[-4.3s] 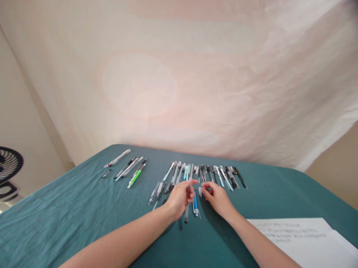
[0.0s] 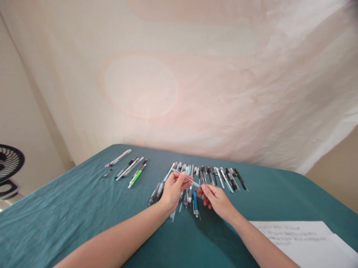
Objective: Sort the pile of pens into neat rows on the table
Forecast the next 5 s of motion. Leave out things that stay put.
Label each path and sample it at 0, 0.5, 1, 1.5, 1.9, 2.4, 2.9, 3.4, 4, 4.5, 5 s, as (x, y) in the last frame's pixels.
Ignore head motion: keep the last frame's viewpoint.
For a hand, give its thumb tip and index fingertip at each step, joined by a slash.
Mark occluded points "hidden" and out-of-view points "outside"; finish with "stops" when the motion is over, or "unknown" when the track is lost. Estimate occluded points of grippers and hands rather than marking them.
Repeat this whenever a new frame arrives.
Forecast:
translucent white pen barrel: (187, 178) (187, 179) (187, 178) (187, 178) (186, 178) (187, 179) (174, 168) (174, 168) (182, 173) (195, 191) (195, 192)
thin ink refill with end plug: hidden hidden hidden hidden hidden hidden (204, 204) (216, 203) (209, 207) (208, 213) (208, 214)
left hand: (184, 174)/(183, 178) (185, 174)/(183, 178) (184, 175)/(183, 178) (185, 174)/(183, 178) (184, 174)/(182, 178) (183, 174)/(182, 178) (173, 163)/(173, 166) (172, 163)/(172, 166) (179, 167)/(180, 171) (195, 180)/(197, 184) (195, 182)/(198, 185)
right hand: (203, 187)/(200, 194) (203, 187)/(200, 194) (203, 186)/(199, 193) (202, 188)/(197, 193) (203, 190)/(200, 190) (205, 187)/(200, 191) (218, 215)/(219, 219) (234, 217)/(238, 222) (221, 224)/(221, 232) (209, 203)/(212, 208) (209, 190)/(203, 190)

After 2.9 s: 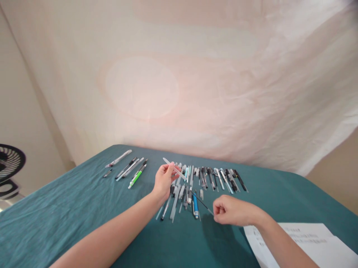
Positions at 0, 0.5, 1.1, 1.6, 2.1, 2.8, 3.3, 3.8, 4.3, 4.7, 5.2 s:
translucent white pen barrel: (175, 169) (174, 169) (182, 174) (195, 192) (195, 193) (195, 193) (194, 194) (196, 195) (198, 196) (203, 197) (212, 213)
thin ink refill with end plug: (204, 205) (216, 204) (209, 208) (207, 215) (208, 215) (208, 215) (207, 214) stops
left hand: (173, 164)/(173, 167) (172, 164)/(172, 167) (179, 168)/(180, 172) (195, 181)/(197, 185) (195, 183)/(198, 187) (195, 183)/(197, 187) (195, 183)/(197, 187) (196, 184)/(198, 188) (200, 187)/(200, 192) (196, 183)/(197, 183) (144, 164)/(145, 163)
right hand: (218, 216)/(218, 220) (234, 218)/(237, 224) (221, 225)/(221, 234) (209, 204)/(212, 209) (208, 191)/(203, 191) (201, 198)/(200, 199) (211, 211)/(211, 213) (207, 211)/(208, 215) (202, 194)/(202, 200) (204, 199)/(203, 198) (212, 213)/(206, 198)

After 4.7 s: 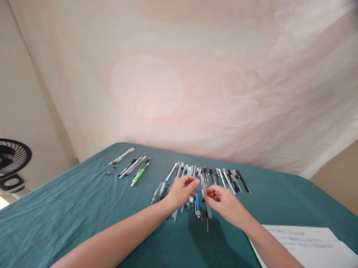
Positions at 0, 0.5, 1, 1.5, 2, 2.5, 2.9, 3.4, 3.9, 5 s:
translucent white pen barrel: (206, 197) (215, 213) (211, 211) (210, 195) stops
clear pen with black grip: (140, 167) (141, 165) (141, 163) (140, 161) (198, 174) (231, 205) (227, 206) (226, 205) stops
small silver pen tip: hidden hidden hidden hidden (204, 158) (233, 187) stops
left hand: (199, 182)/(200, 183) (147, 162)/(147, 161) (144, 165)/(142, 165) (143, 164)/(144, 162) (197, 177)/(199, 174) (228, 203)/(227, 208) (224, 205)/(224, 212) (224, 207)/(224, 214) (223, 207)/(224, 213) (221, 205)/(222, 213)
right hand: (207, 198)/(205, 198) (214, 213)/(209, 198) (208, 205)/(206, 195) (211, 204)/(207, 195) (213, 190)/(211, 190) (235, 184)/(235, 193) (234, 187)/(229, 188) (233, 187)/(229, 190) (233, 187)/(230, 189) (234, 187)/(227, 185)

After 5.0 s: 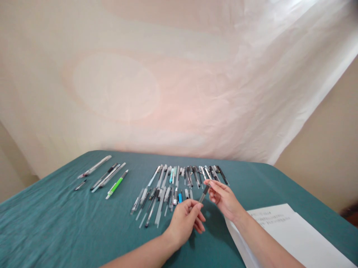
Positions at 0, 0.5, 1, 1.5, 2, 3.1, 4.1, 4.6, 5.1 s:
clear pen with black grip: (200, 203) (201, 203) (191, 195) (189, 193) (194, 193) (192, 191) (203, 203) (200, 211) (200, 212)
small silver pen tip: (209, 184) (210, 182) (204, 189) (195, 190) hidden hidden hidden hidden hidden
thin black ink refill: hidden hidden hidden hidden (201, 174) (203, 211) (196, 216) stops
left hand: (201, 203)/(203, 210) (201, 204)/(203, 211) (191, 194)/(197, 198) (188, 193)/(194, 199) (195, 197)/(198, 202) (191, 196)/(195, 199) (188, 195)/(190, 189) (188, 194)/(188, 189) (138, 166)/(137, 161)
right hand: (212, 183)/(207, 182) (213, 183)/(210, 181) (205, 190)/(204, 189) (196, 192)/(195, 193) (208, 176)/(203, 178) (200, 189)/(202, 195) (202, 186)/(202, 190) (197, 193)/(198, 196) (199, 190)/(200, 198)

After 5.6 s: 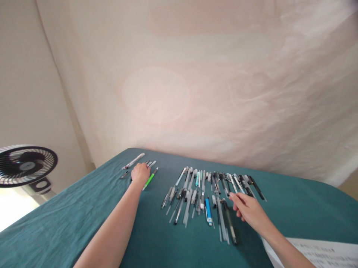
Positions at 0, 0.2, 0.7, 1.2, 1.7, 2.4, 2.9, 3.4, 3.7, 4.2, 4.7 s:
translucent gray pen: (146, 170) (146, 170) (200, 177) (228, 203) (228, 210) (224, 211) (221, 214) (222, 210) (220, 208) (226, 195) (220, 181)
frosted pen cap: hidden hidden (210, 163) (236, 190) (233, 195) (232, 196) (235, 200) (232, 202) (232, 202) hidden hidden
left hand: (150, 168)/(148, 169) (151, 169)/(149, 171) (203, 174)/(202, 177) (236, 196)/(237, 202) (234, 195)/(237, 208) (233, 195)/(234, 206) (225, 193)/(227, 198) (223, 190)/(225, 194) (221, 188)/(223, 191) (214, 180)/(216, 181) (220, 181)/(223, 181)
right hand: (231, 195)/(230, 202) (232, 194)/(230, 202) (241, 186)/(235, 188) (243, 186)/(235, 187) (235, 191)/(229, 193) (234, 191)/(232, 200) (235, 194)/(234, 198) (232, 199)/(230, 198) (233, 199)/(231, 198) (230, 193)/(225, 203) (235, 187)/(233, 202)

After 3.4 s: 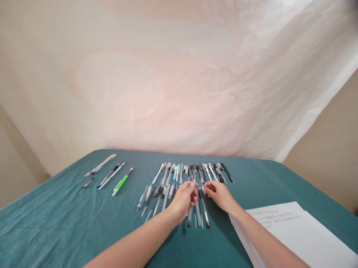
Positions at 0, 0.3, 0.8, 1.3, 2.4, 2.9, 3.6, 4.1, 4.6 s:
translucent gray pen: (191, 203) (190, 201) (195, 188) (190, 176) (185, 177) (185, 177) (184, 177) (185, 178) (181, 175)
left hand: (195, 183)/(197, 186) (193, 181)/(196, 184) (186, 174)/(189, 175) (191, 175)/(195, 174) (187, 177)/(189, 177) (186, 177)/(189, 178) (187, 177)/(189, 177) (186, 177)/(189, 178) (184, 175)/(186, 177)
right hand: (205, 189)/(204, 188) (206, 189)/(204, 188) (201, 184)/(198, 195) (206, 178)/(205, 192) (203, 183)/(200, 192) (201, 186)/(199, 188) (200, 186)/(200, 188) (199, 188)/(201, 189) (203, 187)/(200, 189)

